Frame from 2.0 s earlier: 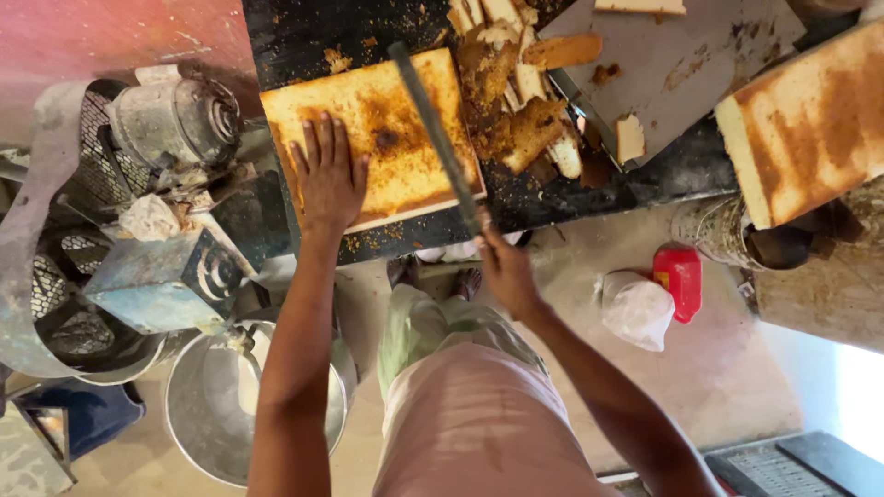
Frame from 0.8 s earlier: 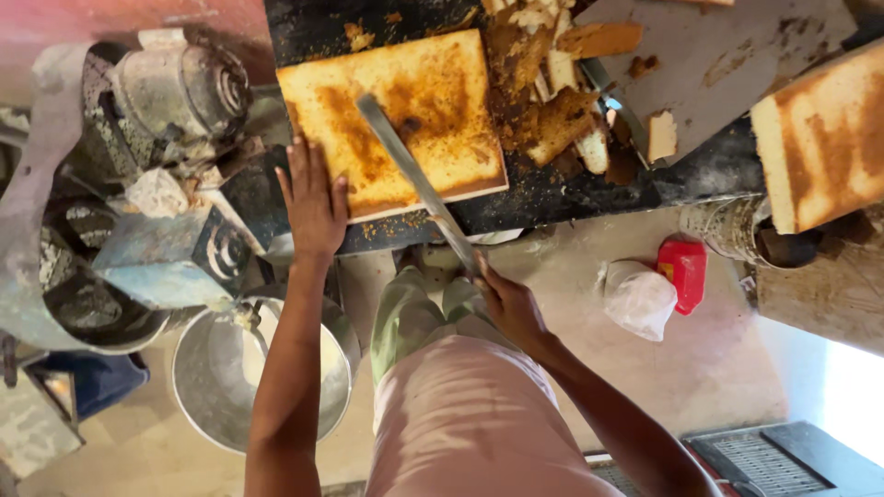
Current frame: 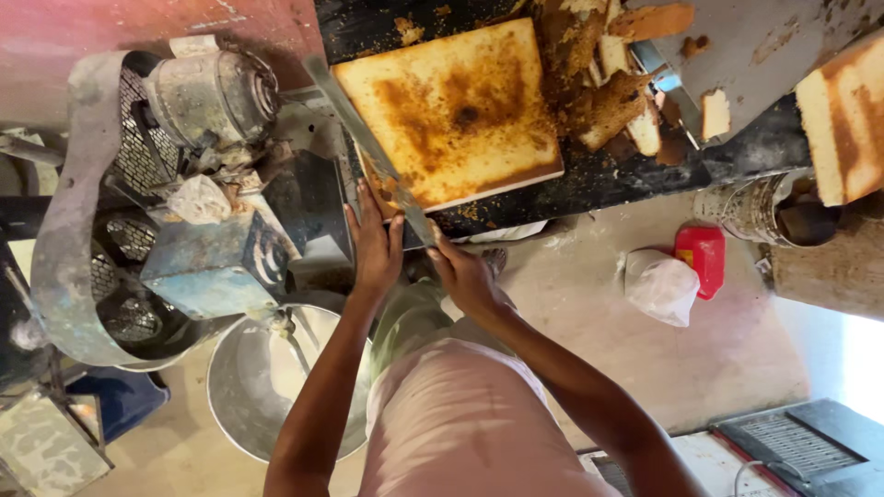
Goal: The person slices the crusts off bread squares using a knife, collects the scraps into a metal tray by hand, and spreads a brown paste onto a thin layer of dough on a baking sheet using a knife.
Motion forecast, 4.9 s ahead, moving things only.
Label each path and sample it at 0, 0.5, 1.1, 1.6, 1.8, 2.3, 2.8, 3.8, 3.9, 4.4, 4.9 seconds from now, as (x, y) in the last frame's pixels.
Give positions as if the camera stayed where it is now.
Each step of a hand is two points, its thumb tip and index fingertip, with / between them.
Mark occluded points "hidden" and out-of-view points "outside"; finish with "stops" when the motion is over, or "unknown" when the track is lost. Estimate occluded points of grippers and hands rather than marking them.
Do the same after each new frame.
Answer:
long serrated bread knife: (376, 156) (448, 164) (395, 188) (376, 175) (363, 163) (371, 162) (434, 160) (377, 150) (381, 157) (369, 137) (510, 131)
left hand: (400, 217)/(363, 185) (405, 217)/(367, 185) (395, 217)/(358, 186) (392, 218)/(362, 186) (391, 215)/(363, 183) (388, 203)/(364, 176) (332, 195)/(361, 162) (323, 136)/(342, 109) (324, 137)/(341, 109) (323, 133)/(338, 105) (456, 125)/(418, 83)
right hand: (433, 253)/(434, 228) (481, 274)/(486, 243) (437, 290)/(438, 264) (414, 288)/(416, 260) (402, 268)/(404, 244) (410, 270)/(411, 241) (446, 221)/(442, 216) (418, 255)/(421, 225) (417, 265)/(421, 238) (399, 242)/(404, 220) (517, 227)/(525, 193)

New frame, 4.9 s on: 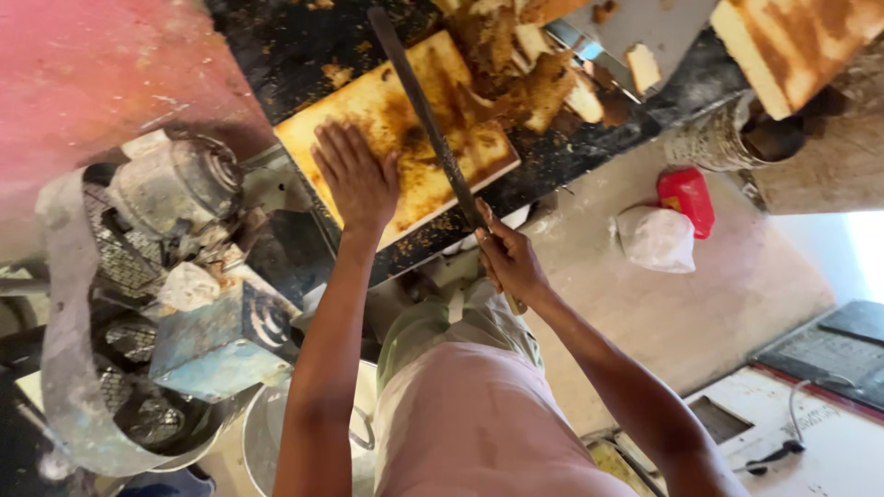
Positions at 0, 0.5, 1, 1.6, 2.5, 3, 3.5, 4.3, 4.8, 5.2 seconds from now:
long serrated bread knife: (442, 145) (570, 115) (538, 114) (513, 124) (480, 116) (462, 116) (427, 141) (508, 95) (477, 115) (425, 143)
left hand: (393, 151)/(346, 123) (518, 171)/(516, 145) (499, 136)/(482, 97) (490, 164)/(484, 131) (485, 170)/(475, 135) (476, 169)/(460, 137) (446, 187)/(420, 160) (435, 125)/(405, 92) (436, 160)/(416, 125) (431, 163)/(409, 128)
right hand: (476, 232)/(475, 197) (585, 199)/(591, 165) (579, 193)/(574, 168) (571, 195)/(563, 172) (537, 195)/(531, 171) (524, 198)/(518, 174) (491, 212)/(485, 193) (531, 171)/(532, 145) (513, 197)/(511, 180) (475, 218)/(474, 198)

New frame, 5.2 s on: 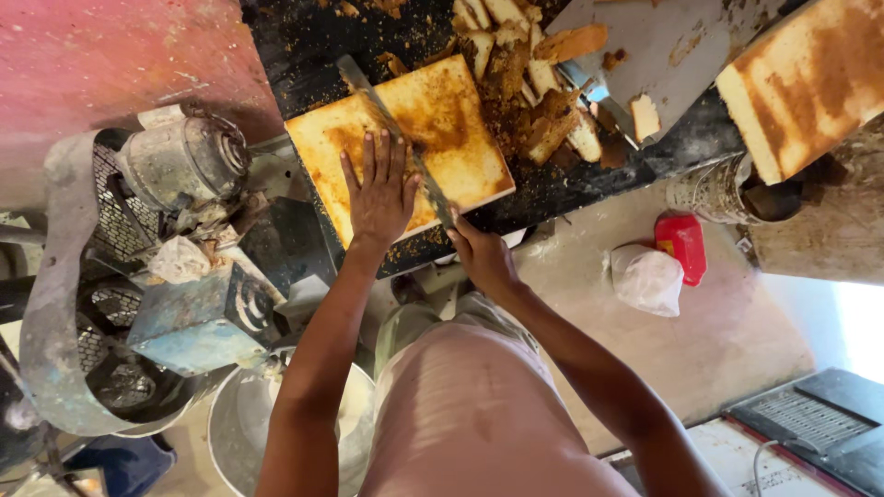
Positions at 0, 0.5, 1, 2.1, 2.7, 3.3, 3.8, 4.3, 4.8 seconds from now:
long serrated bread knife: (409, 155) (504, 145) (556, 137) (533, 90) (540, 98) stops
square bread slab with a dark central spot: (401, 150) (401, 150) (401, 150) (401, 150) (401, 150) (401, 150) (418, 165) (422, 161) (438, 115)
left hand: (416, 175)/(400, 139) (440, 160)/(403, 128) (449, 153)/(400, 124) (425, 111)/(367, 97) (371, 180)/(336, 150) (371, 105)/(359, 71) (337, 154)/(320, 153) (347, 151)/(327, 138) (373, 173)/(344, 126)
right hand: (452, 235)/(454, 215) (513, 220)/(512, 202) (570, 218)/(580, 185) (552, 161)/(561, 129) (433, 99)/(444, 54) (441, 76)/(455, 41) (462, 112)/(482, 98) (449, 94)/(477, 93) (515, 130)/(525, 57)

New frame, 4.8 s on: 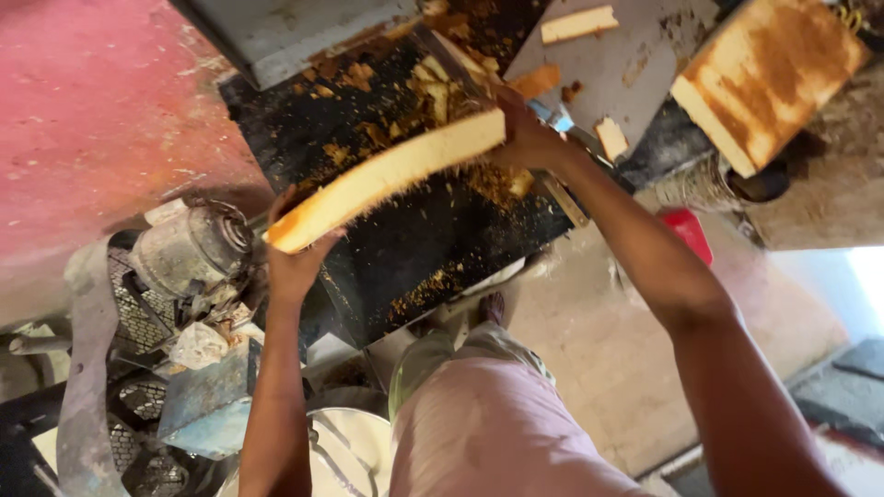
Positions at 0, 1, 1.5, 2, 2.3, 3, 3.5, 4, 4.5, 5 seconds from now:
long serrated bread knife: (495, 113) (495, 113) (495, 113) (495, 113) (495, 113) (495, 113) (495, 113) (495, 113) (483, 137) (436, 128)
square bread slab with a dark central spot: (384, 177) (381, 167) (342, 204) (384, 203) (605, 144) (784, 78) (791, 79) stops
left hand: (342, 233)/(305, 196) (331, 218)/(311, 197) (186, 188)/(270, 167) (385, 191)/(437, 183) (580, 144)/(618, 140) (657, 146)/(660, 144) (707, 106)/(693, 103) (519, 132)/(495, 103) (420, 197)/(404, 175) (457, 164)/(437, 147)
right hand: (472, 167)/(467, 95) (463, 161)/(466, 120) (439, 131)/(438, 131) (481, 170)/(487, 135) (709, 107)/(706, 79) (856, 41)/outside (876, 72)/outside (516, 140)/(503, 116) (529, 209)/(529, 175) (511, 206)/(510, 176)

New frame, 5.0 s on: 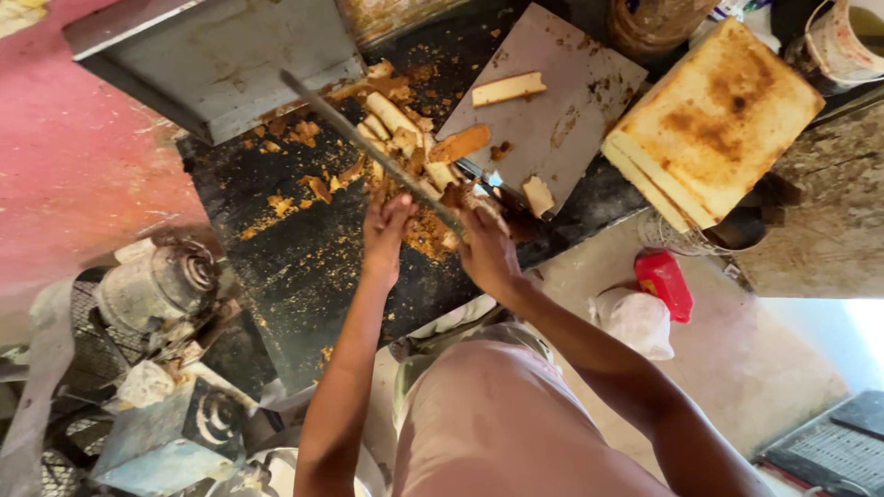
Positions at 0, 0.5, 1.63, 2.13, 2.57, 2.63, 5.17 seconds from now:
long serrated bread knife: (389, 166) hidden (532, 194) (558, 258) (507, 234) (497, 239) (561, 101)
deep rectangular metal tray: (221, 58) (221, 58) hidden hidden hidden (157, 248) (514, 349)
pile of bread crust scraps: (414, 166) (442, 177) (416, 190) (416, 190) (416, 190) (416, 190) (383, 228)
left hand: (405, 200)/(390, 184) (492, 190)/(490, 181) unknown
right hand: (460, 241)/(458, 212) (514, 240)/(521, 210) (591, 260)/(582, 237) (613, 341)/(611, 327) (556, 294)/(546, 281) (545, 294)/(533, 277) (364, 194)/(361, 175)

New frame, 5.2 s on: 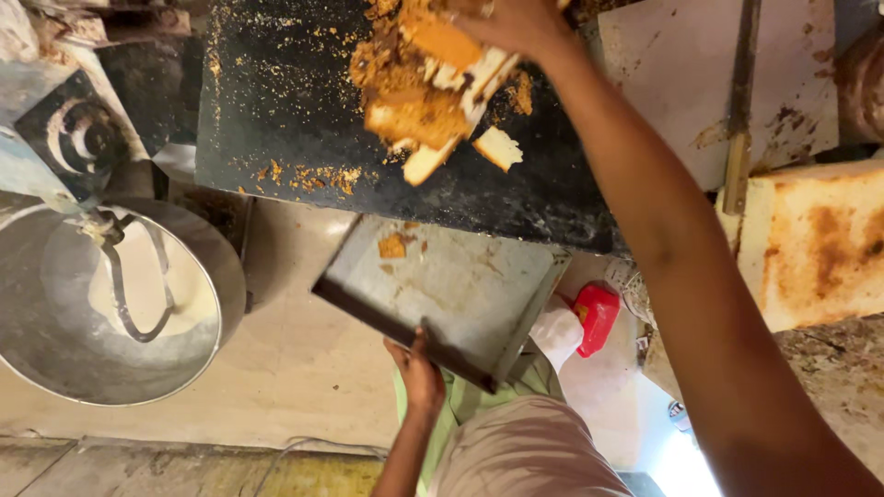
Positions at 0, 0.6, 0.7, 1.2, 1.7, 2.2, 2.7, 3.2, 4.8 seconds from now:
deep rectangular metal tray: (442, 293) (441, 304) (441, 306) (429, 299) (414, 308) (406, 303) (393, 326) (412, 298) (430, 317)
pile of bread crust scraps: (431, 83) (444, 225) (444, 235) (424, 276) (395, 292) (386, 298) (379, 334) (398, 293) (420, 315)
small shiny metal scraper: hidden hidden hidden hidden (518, 118) (574, 13) hidden hidden hidden
left hand: (422, 336)/(389, 328) (421, 331)/(399, 310) (420, 332)/(396, 310) (413, 340)/(383, 316) (399, 352)/(366, 323) (396, 363)/(362, 331) (392, 397)/(357, 395) (409, 350)/(373, 335) (398, 363)/(372, 340)
right hand: (456, 24)/outside (454, 288)/(440, 275) (458, 295)/(439, 281) (462, 273)/(450, 239) (526, 173)/(531, 136) (523, 72)/(555, 9) unknown

